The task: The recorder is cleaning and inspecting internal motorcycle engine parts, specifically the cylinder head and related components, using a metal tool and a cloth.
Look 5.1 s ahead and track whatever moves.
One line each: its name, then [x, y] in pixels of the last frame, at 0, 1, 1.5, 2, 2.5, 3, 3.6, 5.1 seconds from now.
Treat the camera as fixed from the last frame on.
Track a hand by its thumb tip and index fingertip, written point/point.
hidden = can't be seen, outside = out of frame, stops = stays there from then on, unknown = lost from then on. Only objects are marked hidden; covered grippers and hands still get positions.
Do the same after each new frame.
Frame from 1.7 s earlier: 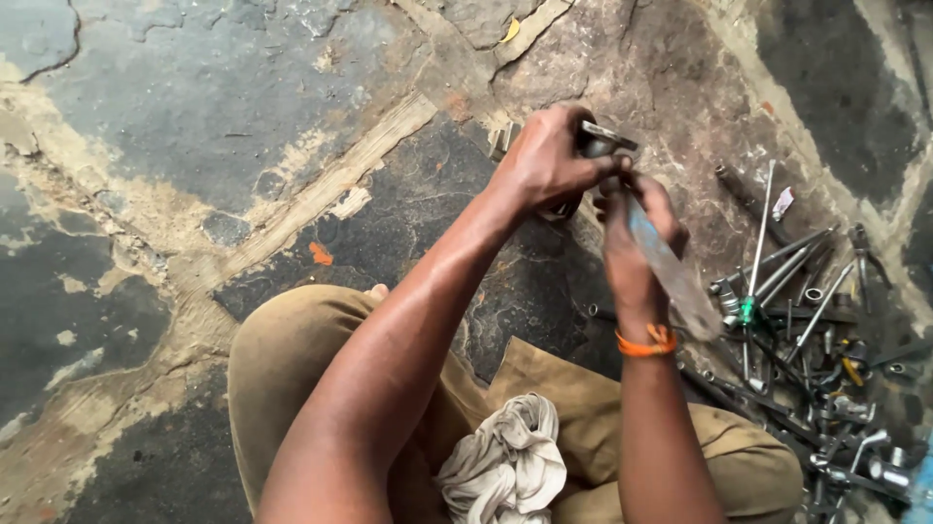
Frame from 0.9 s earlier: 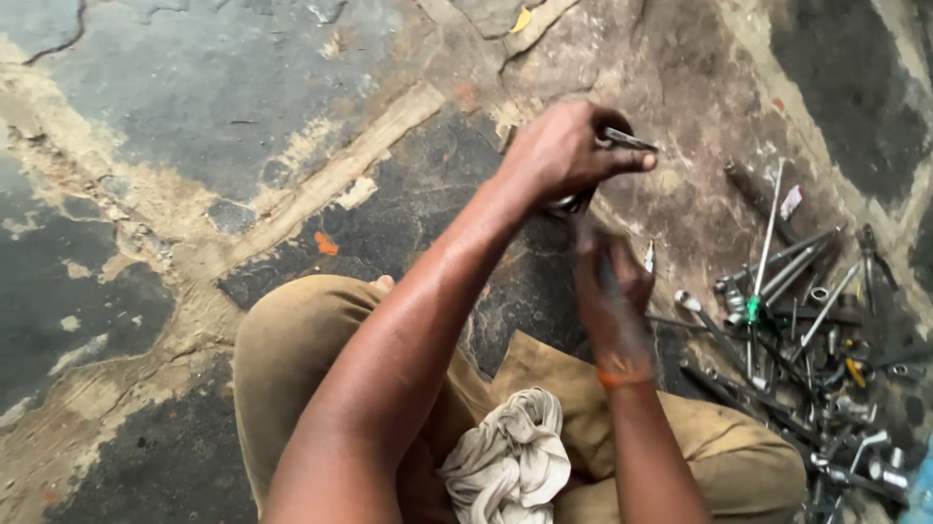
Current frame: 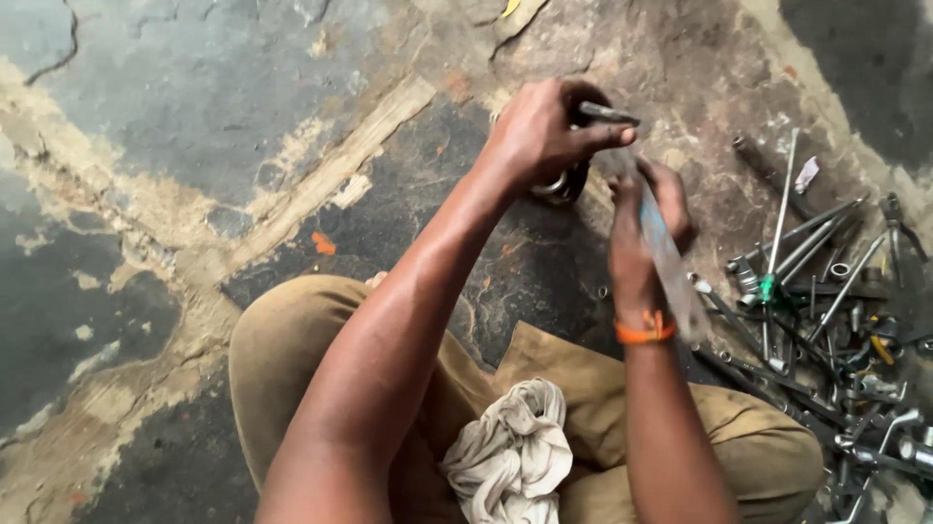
motorcycle cylinder head with silver intake pipe: [560, 172] [565, 173] [565, 176] [563, 172] [547, 161] [519, 135] [512, 135] [529, 160]
flat metal scraper blade: [660, 245] [673, 252] [669, 250] [617, 276] [619, 293] [628, 285] [620, 267] [671, 248]
left hand: [632, 139]/[602, 103] [635, 141]/[604, 111] [637, 146]/[605, 113] [644, 138]/[606, 111] [640, 103]/[614, 102] [492, 41]/[474, 59] [479, 41]/[451, 61] [557, 73]/[531, 43]
right hand: [631, 175]/[630, 163] [636, 176]/[635, 161] [627, 162]/[625, 153] [603, 215]/[605, 205] [594, 237]/[601, 227] [601, 220]/[616, 203] [593, 212]/[601, 204] [610, 226]/[619, 229]

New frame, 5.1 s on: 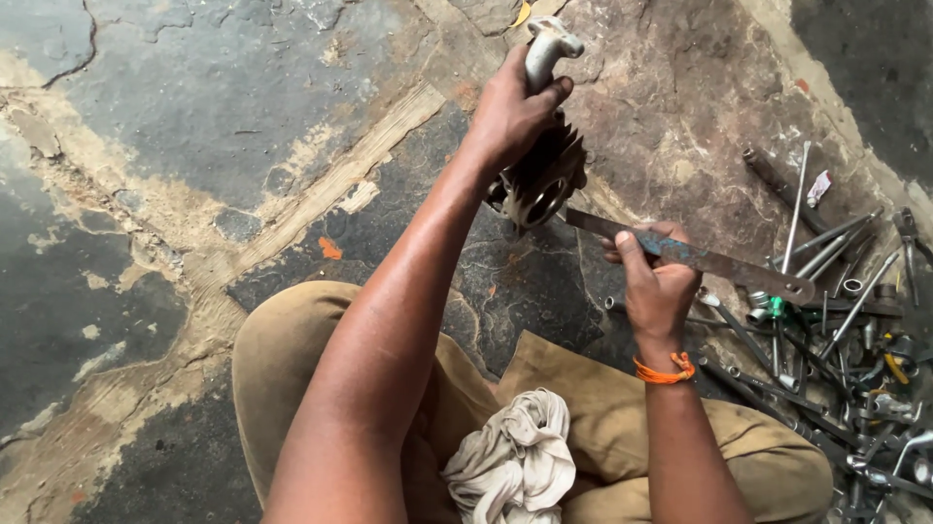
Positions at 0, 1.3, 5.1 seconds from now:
motorcycle cylinder head with silver intake pipe: [542, 167] [561, 169] [527, 97]
flat metal scraper blade: [688, 256] [627, 269] [627, 269]
left hand: [570, 81]/[545, 52] [576, 102]/[519, 125] [426, 7]/[415, 48]
right hand: [625, 234]/[634, 236] [535, 442]/[536, 413] unknown

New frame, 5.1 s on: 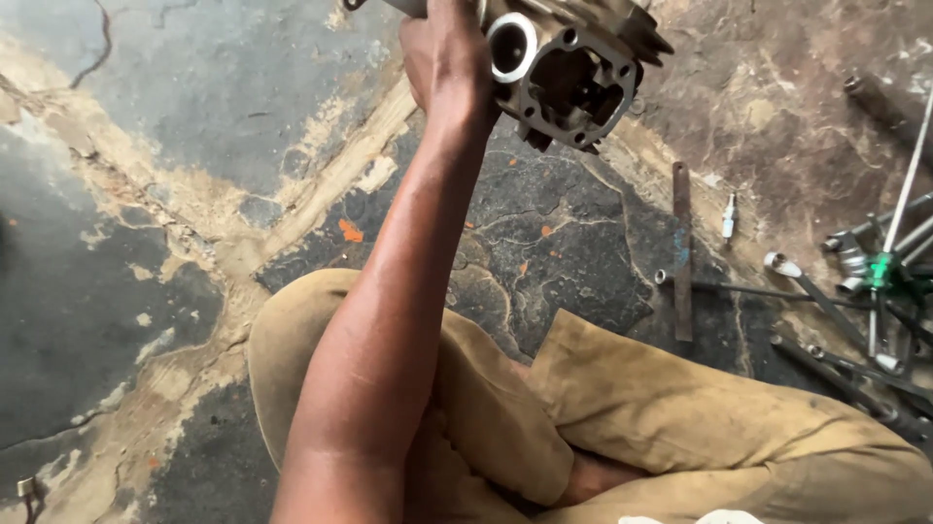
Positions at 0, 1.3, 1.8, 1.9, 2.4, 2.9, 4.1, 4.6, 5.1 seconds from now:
motorcycle cylinder head with silver intake pipe: [571, 65] [581, 259] [560, 257] [562, 258] [581, 268] [592, 271] [592, 266] [589, 265] [588, 250]
white cloth rag: hidden [638, 471] [591, 395] [588, 440] [583, 450] [567, 418] [617, 425] [632, 401] [623, 380]
left hand: outside/[444, 16] [626, 194]/[610, 194] [642, 225]/[622, 218] [641, 222]/[622, 216] [649, 235]/[641, 223] [658, 226]/[651, 217] [657, 212]/[648, 207] [658, 213]/[651, 192] [678, 180]/[677, 175]

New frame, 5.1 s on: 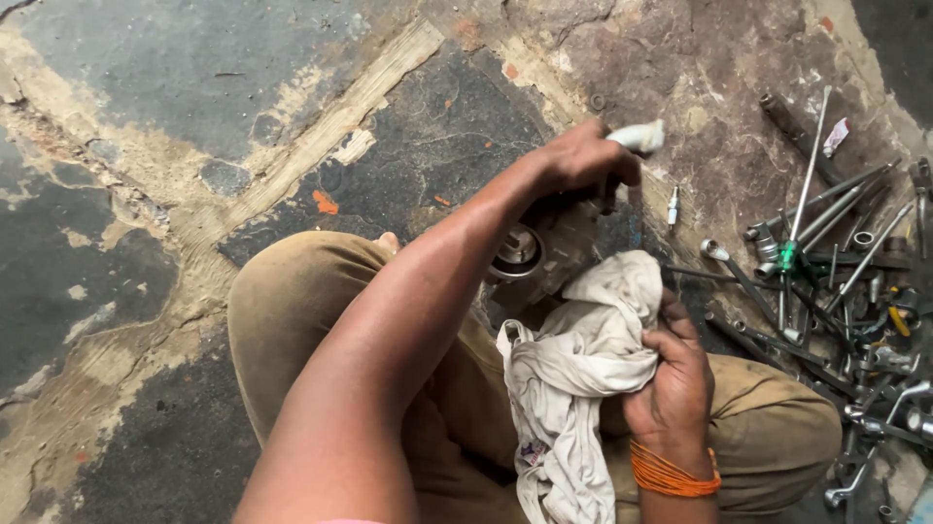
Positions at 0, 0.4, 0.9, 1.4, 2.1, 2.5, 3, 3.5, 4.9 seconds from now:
motorcycle cylinder head with silver intake pipe: [545, 243] [542, 219] [550, 208] [532, 215] [513, 199] [504, 202] [513, 208] [516, 206] [532, 195]
white cloth rag: [580, 364] [577, 361] [527, 347] [549, 352] [549, 335] [522, 379] [530, 376] [531, 378] [545, 414]
left hand: [628, 177]/[624, 174] [582, 117]/[560, 126] [568, 112]/[544, 114] [592, 118]/[559, 115] [582, 114]/[529, 129] [549, 123]/[509, 140] [529, 129]/[509, 145] [538, 130]/[513, 145] [568, 112]/[528, 119]
right hand: [649, 335]/[657, 291] [667, 304]/[636, 277] [496, 264]/[513, 211] [603, 283]/[604, 268] [624, 222]/[617, 208] [526, 237]/[527, 209] [523, 262]/[531, 208] [536, 262]/[538, 212] unknown

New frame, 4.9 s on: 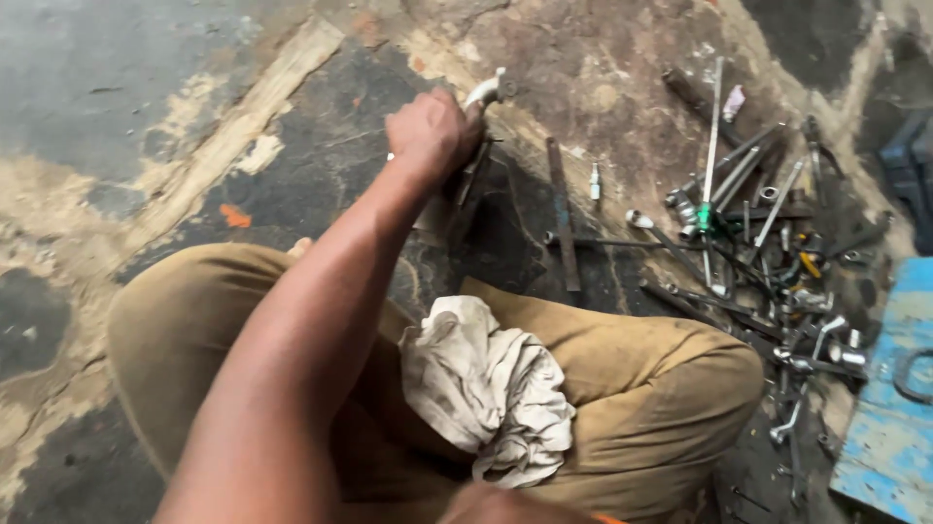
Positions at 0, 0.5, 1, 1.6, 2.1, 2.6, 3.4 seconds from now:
motorcycle cylinder head with silver intake pipe: [456, 189] [492, 209] [452, 201] [452, 201] [452, 201] [432, 174] [450, 184]
white cloth rag: [488, 390] [488, 390] [488, 390] [488, 390] [488, 390] [488, 390] [513, 387]
black smartphone: hidden hidden [812, 515] [654, 475] hidden hidden hidden
left hand: [482, 104]/[447, 114] [496, 146]/[470, 146] [364, 68]/[339, 83] [428, 117]/[379, 124] [450, 88]/[393, 96] [428, 143]/[361, 170] [481, 162]/[408, 123]

